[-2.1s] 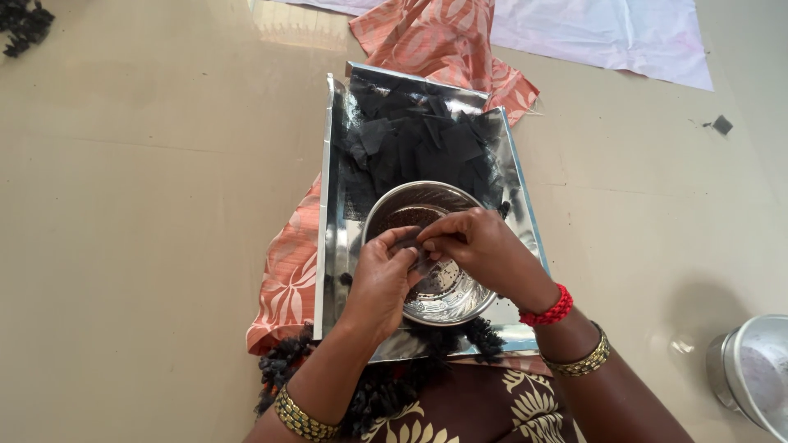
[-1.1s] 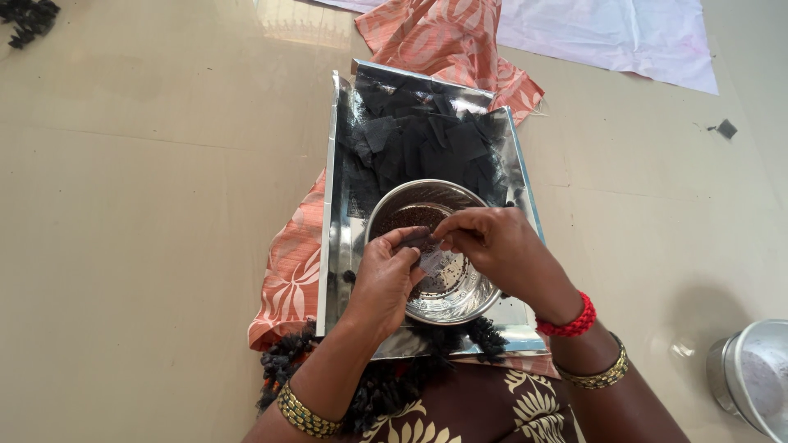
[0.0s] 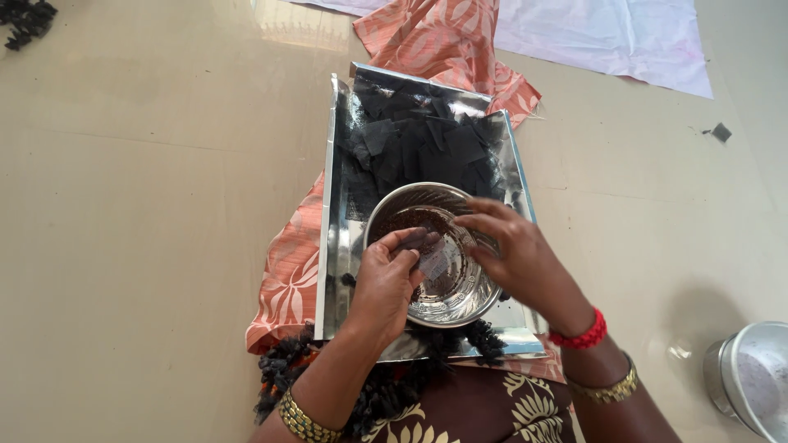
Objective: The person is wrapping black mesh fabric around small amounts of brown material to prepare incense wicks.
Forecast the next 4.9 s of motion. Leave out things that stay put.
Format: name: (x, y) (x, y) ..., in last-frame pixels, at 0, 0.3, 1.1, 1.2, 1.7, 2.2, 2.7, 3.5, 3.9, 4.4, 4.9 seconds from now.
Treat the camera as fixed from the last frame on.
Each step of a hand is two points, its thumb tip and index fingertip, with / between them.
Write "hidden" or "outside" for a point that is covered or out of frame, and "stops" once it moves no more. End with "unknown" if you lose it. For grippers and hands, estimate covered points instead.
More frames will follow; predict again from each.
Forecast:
black mesh fabric piece: (426, 251) (425, 248) (431, 254) (431, 252) (434, 273) (429, 281) (439, 291) (444, 278) (434, 286) (446, 280) (437, 295)
left hand: (417, 248)/(427, 231) (416, 247)/(420, 230) (422, 252)/(423, 236) (422, 254)/(424, 239) (419, 269)/(428, 268) (429, 289)/(429, 281) (432, 293)/(426, 286) (436, 287)/(434, 272) (434, 289)/(435, 282) (435, 284)/(440, 271) (431, 287)/(435, 283)
right hand: (464, 250)/(454, 223) (436, 272)/(431, 245) (444, 277)/(438, 253) (443, 275)/(439, 255) (452, 275)/(447, 266) (441, 289)/(437, 278) (446, 297)/(440, 289) (442, 294)/(439, 281) (439, 295)/(431, 285) (447, 285)/(440, 277) (455, 318)/(432, 280)

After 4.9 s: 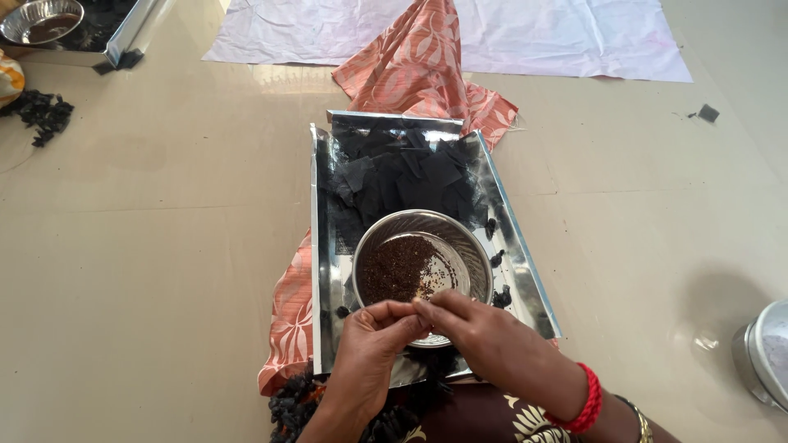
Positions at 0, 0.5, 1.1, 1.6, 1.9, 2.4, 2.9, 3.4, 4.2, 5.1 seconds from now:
black mesh fabric piece: (425, 320) (445, 323) (434, 324) (437, 307) (434, 320) (431, 321) (441, 331) (396, 322) stops
left hand: (418, 313)/(423, 308) (438, 333)/(441, 323) (425, 327)/(426, 324) (428, 319)/(418, 306) (430, 322)/(422, 312) (427, 330)/(419, 315) (433, 345)/(428, 331) (382, 338)/(379, 329) (341, 318)/(316, 290) (348, 313)/(331, 280)
right hand: (446, 340)/(417, 306) (447, 314)/(450, 334) (444, 337)/(445, 324) (444, 305)/(437, 293) (456, 334)/(435, 307) (435, 327)/(435, 318) (439, 335)/(452, 352) (477, 181)/(480, 161) (460, 162)/(463, 149) (460, 174)/(464, 176)

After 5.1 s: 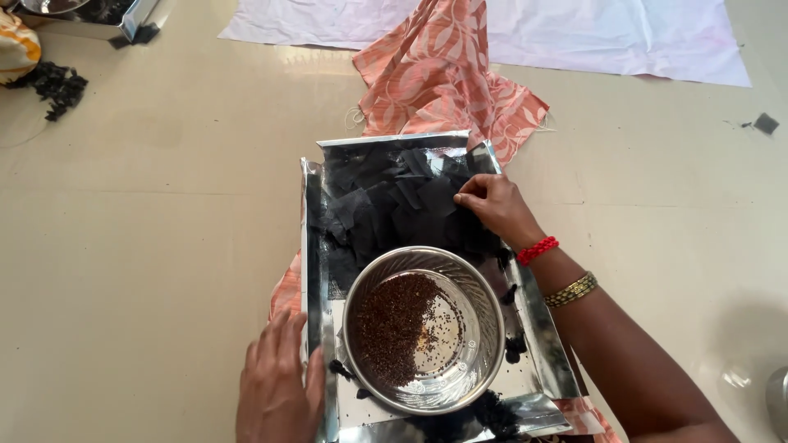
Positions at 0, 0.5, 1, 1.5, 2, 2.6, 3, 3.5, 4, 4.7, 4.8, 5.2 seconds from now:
black mesh fabric piece: (440, 197) (431, 197) (410, 231) (367, 310) (391, 324) (408, 332) (406, 333) (406, 340) (412, 326) stops
left hand: (317, 355)/(300, 318) (412, 314)/(407, 290) (385, 288)/(369, 252) (352, 300)/(366, 289) (376, 311)/(389, 298) (406, 317)/(420, 307) (409, 318)/(424, 308) (407, 318)/(424, 307) (406, 316)/(423, 303) (402, 315)/(416, 301) stops
right hand: (457, 197)/(463, 197) (457, 197)/(465, 193) (438, 254)/(434, 263) (414, 355)/(405, 326) (430, 315)/(422, 305) (431, 321)/(416, 314) (427, 322)/(416, 313) (427, 327)/(416, 315) (457, 305)/(446, 295) (447, 325)/(426, 302) (437, 339)/(422, 298) (426, 340)/(418, 316)

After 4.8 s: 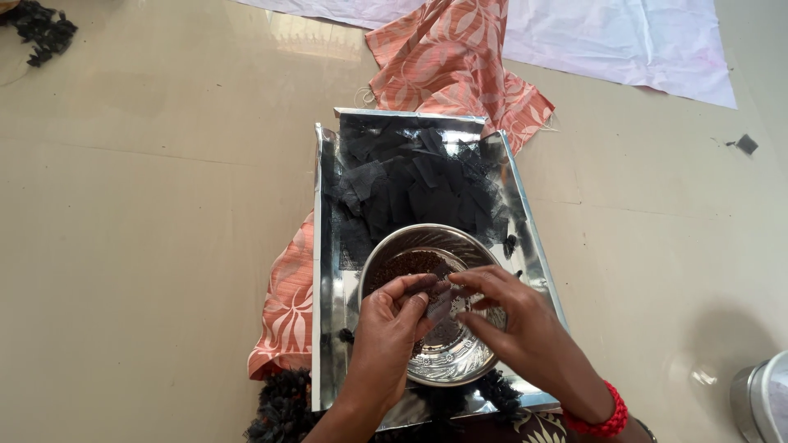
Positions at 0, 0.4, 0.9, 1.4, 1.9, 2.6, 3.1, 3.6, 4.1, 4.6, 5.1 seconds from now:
black mesh fabric piece: (440, 303) (438, 304) (439, 297) (439, 301) (454, 300) (455, 313) (443, 297) (445, 310) (452, 305) (449, 309) (444, 322)
left hand: (426, 292)/(438, 280) (428, 290)/(438, 282) (431, 295)/(442, 290) (434, 318)/(436, 293) (441, 310)/(434, 298) (439, 310)/(438, 287) (433, 308)/(429, 296) (436, 316)/(442, 306) (439, 314)/(441, 304) (436, 316)/(434, 306) (434, 317)/(429, 309)
right hand: (460, 316)/(447, 276) (448, 317)/(441, 294) (449, 308)/(446, 302) (458, 308)/(456, 299) (450, 312)/(439, 291) (452, 320)/(444, 308) (453, 331)/(440, 282) (453, 319)/(453, 314) (458, 323)/(443, 290) (454, 315)/(470, 323) (476, 339)/(437, 294)

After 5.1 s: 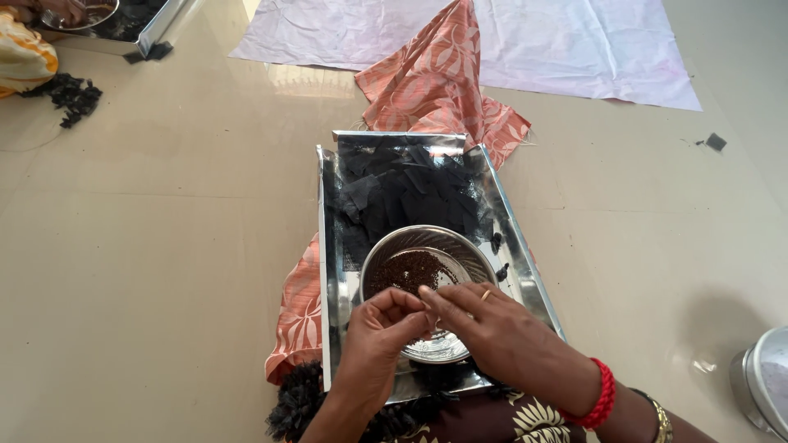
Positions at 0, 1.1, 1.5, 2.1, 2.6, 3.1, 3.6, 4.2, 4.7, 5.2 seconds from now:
black mesh fabric piece: (435, 316) (445, 330) (441, 326) (448, 329) (432, 327) (443, 332) (381, 363) hidden hidden hidden
left hand: (426, 313)/(422, 307) (443, 339)/(436, 330) (431, 330)/(422, 318) (445, 343)/(443, 334) (429, 333)/(425, 318) (442, 343)/(441, 330) (376, 367)/(373, 358) (381, 310)/(382, 298) (435, 300)/(435, 290) (436, 310)/(427, 295)
right hand: (465, 329)/(425, 289) (450, 330)/(463, 348) (447, 333)/(435, 292) (455, 327)/(468, 351) (462, 352)/(436, 314) (449, 328)/(471, 359) (465, 214)/(467, 188) (483, 206)/(473, 198) (482, 205)/(475, 201) (475, 259)/(478, 243)

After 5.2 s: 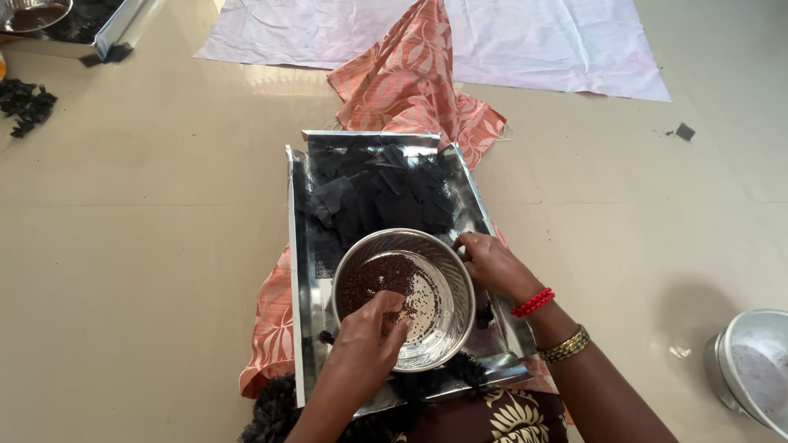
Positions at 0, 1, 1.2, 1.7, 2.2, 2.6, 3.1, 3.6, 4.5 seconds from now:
black mesh fabric piece: (459, 251) (403, 286) (393, 287) (397, 306) (367, 302) (376, 307) (414, 318) (411, 316) (402, 310)
left hand: (410, 321)/(401, 305) (406, 290)/(409, 276) (381, 278)/(387, 268) (397, 296)/(401, 292) (346, 292)/(356, 283) (357, 299)/(367, 287) (403, 304)/(415, 299) (403, 309)/(416, 303) (396, 306)/(402, 295)
right hand: (453, 262)/(457, 246) (407, 297)/(399, 268) (401, 294)/(401, 244) (404, 302)/(397, 268) (384, 320)/(368, 315) (406, 315)/(393, 306) (420, 303)/(411, 299) (421, 306)/(410, 300) (414, 308)/(410, 299)

